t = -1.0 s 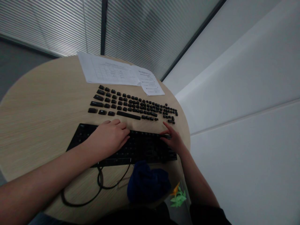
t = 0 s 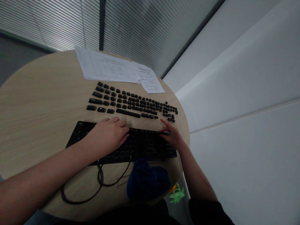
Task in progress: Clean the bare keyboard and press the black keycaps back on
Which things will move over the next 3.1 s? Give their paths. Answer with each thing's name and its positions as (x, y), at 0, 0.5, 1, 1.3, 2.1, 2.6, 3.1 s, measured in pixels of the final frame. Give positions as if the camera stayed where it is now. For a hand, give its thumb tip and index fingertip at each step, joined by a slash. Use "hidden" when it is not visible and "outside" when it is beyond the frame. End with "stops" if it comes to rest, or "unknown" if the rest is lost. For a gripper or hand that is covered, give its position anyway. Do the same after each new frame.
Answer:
small black keycap: (166, 103) (166, 103) (166, 102) (167, 99) (164, 132) stops
right hand: (161, 136)/(160, 120) (170, 114)/(169, 109) (167, 103)/(167, 102) (167, 100)/(167, 99) (164, 135)/(161, 134) stops

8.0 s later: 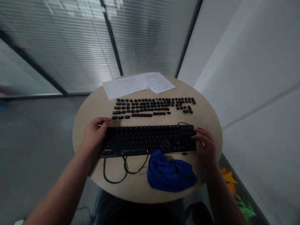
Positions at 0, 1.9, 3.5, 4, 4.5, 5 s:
small black keycap: (118, 100) (118, 101) (108, 136) (109, 136) hidden hidden
left hand: (106, 121)/(109, 120) (119, 100)/(117, 97) (105, 140)/(107, 139) stops
right hand: (197, 140)/(192, 140) (208, 123)/(204, 120) (197, 112)/(194, 110) (189, 113)/(185, 113) (129, 101)/(128, 101) (122, 103)/(120, 102)

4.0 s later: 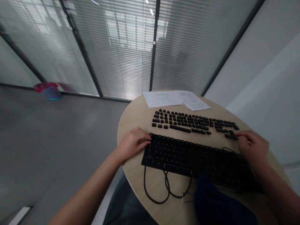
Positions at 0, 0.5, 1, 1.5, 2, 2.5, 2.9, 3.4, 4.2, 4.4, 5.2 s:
small black keycap: (161, 110) (161, 110) (160, 110) (157, 125) (155, 136) (155, 137) (155, 138) (154, 139) hidden hidden hidden
left hand: (150, 142)/(151, 141) (149, 141)/(150, 142) (149, 141)/(149, 142) (149, 141)/(152, 142) (149, 141)/(151, 142) (150, 140)/(152, 141) (150, 141)/(151, 143) (149, 143)/(150, 146) (142, 136)/(147, 138) stops
right hand: (242, 136)/(235, 136) (170, 110)/(168, 109) (160, 111)/(159, 110) (158, 126)/(156, 124) (159, 140)/(153, 135) (158, 139)/(155, 132) (157, 141)/(152, 135) (157, 143)/(151, 135) (157, 142)/(152, 130) (157, 142)/(153, 130) (163, 123)/(160, 121)

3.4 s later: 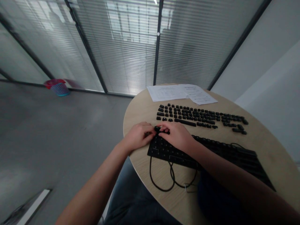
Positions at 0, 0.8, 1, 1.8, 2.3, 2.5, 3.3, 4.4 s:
small black keycap: (169, 104) (169, 104) (169, 104) (169, 104) (168, 104) (168, 102) (163, 137) hidden
left hand: (154, 135)/(155, 138) (146, 129)/(151, 130) (147, 129)/(152, 131) (148, 129)/(152, 131) (148, 133)/(157, 127) (149, 132)/(157, 127) (152, 136)/(159, 128) (153, 135)/(158, 128)
right hand: (161, 135)/(155, 128) (161, 135)/(156, 123) (161, 135)/(157, 123) (168, 116)/(164, 114) (169, 105)/(169, 104) (169, 104)/(168, 103) (163, 138)/(163, 136) (175, 126)/(174, 129)

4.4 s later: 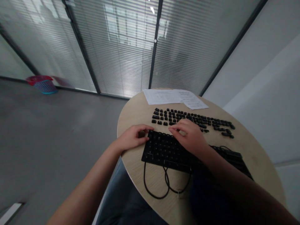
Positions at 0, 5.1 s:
left hand: (149, 138)/(154, 131) (140, 122)/(135, 131)
right hand: (171, 130)/(170, 133) (249, 141)/(252, 151)

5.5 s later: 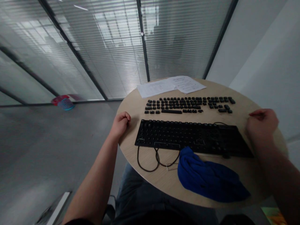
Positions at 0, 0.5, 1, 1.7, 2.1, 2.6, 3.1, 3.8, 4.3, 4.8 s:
small black keycap: (161, 99) (161, 99) (161, 99) (161, 99) (157, 99) (150, 115) (149, 126) (149, 126) hidden hidden
left hand: (126, 122)/(127, 121) (128, 122)/(125, 119) (127, 120)/(127, 118) (124, 112)/(125, 123) (124, 116)/(124, 126) (126, 114)/(126, 124) (138, 121)/(141, 121) (138, 124)/(142, 120) stops
right hand: (245, 114)/(250, 116) (247, 117)/(246, 116) (243, 118)/(240, 116) (165, 95)/(164, 95) (159, 99)/(158, 99) (154, 116)/(153, 116) (151, 129)/(150, 128) (152, 127)/(150, 129) (152, 128)/(151, 129) (154, 116)/(151, 116)

